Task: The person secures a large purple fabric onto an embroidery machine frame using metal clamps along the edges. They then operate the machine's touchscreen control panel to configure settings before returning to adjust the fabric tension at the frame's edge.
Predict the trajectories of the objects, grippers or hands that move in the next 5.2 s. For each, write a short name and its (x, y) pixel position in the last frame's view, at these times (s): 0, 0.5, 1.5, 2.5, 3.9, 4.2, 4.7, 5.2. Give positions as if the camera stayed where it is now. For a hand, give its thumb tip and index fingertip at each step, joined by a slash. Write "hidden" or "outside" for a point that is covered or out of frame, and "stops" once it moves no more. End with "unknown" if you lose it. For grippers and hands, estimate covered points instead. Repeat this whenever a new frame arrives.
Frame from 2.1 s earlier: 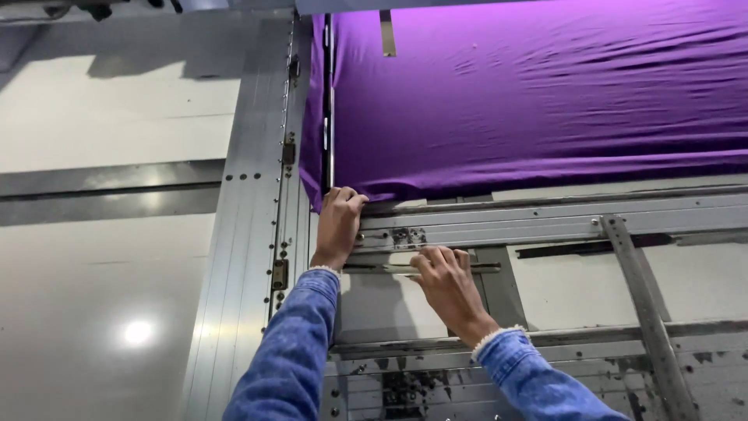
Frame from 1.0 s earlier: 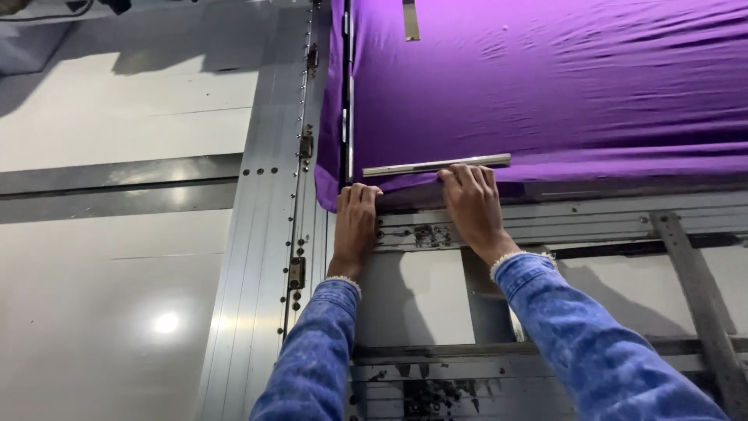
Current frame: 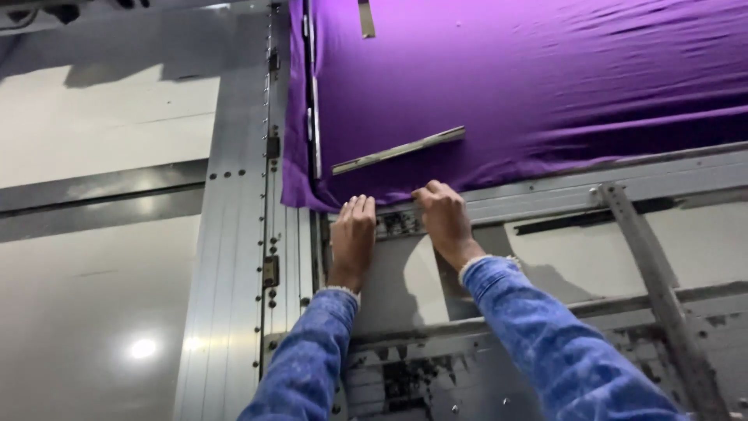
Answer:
silver metal clamp bar: (399, 151) (399, 151) (406, 177) (408, 182) (406, 191) (408, 190) (409, 195) (399, 197)
large purple fabric: (508, 91) (515, 76) (493, 75) (501, 80) (499, 67) (517, 69) stops
left hand: (365, 216)/(372, 197) (409, 199)/(418, 185) (389, 192)/(396, 185) (349, 205)/(353, 203) (368, 145)/(354, 158) (368, 145)/(348, 145) stops
right hand: (431, 205)/(416, 196) (466, 178)/(452, 164) (417, 198)/(410, 175) (424, 178)/(406, 178) (409, 206)/(395, 195) (398, 150)/(414, 174) (408, 149)/(430, 167) (442, 186)/(442, 188)

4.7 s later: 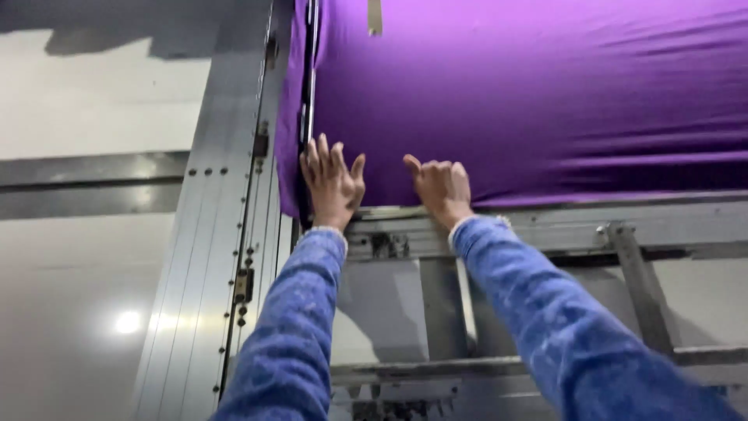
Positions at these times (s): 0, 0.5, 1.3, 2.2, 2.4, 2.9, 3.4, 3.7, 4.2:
black metal clamp bar: (602, 258) (602, 258) (556, 284) (590, 175) (595, 167) (588, 169) (588, 169) (576, 169) (598, 197)
large purple fabric: (514, 99) (514, 99) (653, 105) (700, 90) (701, 88) (664, 96) (654, 100) (646, 91) (667, 90)
left hand: (364, 156)/(338, 145) (361, 156)/(344, 148) (520, 204)/(516, 204) (525, 205)/(525, 203) (530, 201)/(528, 201) (575, 196)/(580, 196) (589, 209)/(592, 216) (581, 212)/(594, 210) (593, 206)/(596, 206)
right hand: (404, 162)/(426, 182) (435, 210)/(436, 211) (553, 297)/(541, 282) (612, 172)/(609, 169) (606, 199)/(611, 192) (619, 198)/(603, 187) (609, 226)/(601, 209) (624, 157)/(607, 144) (615, 197)/(606, 193)

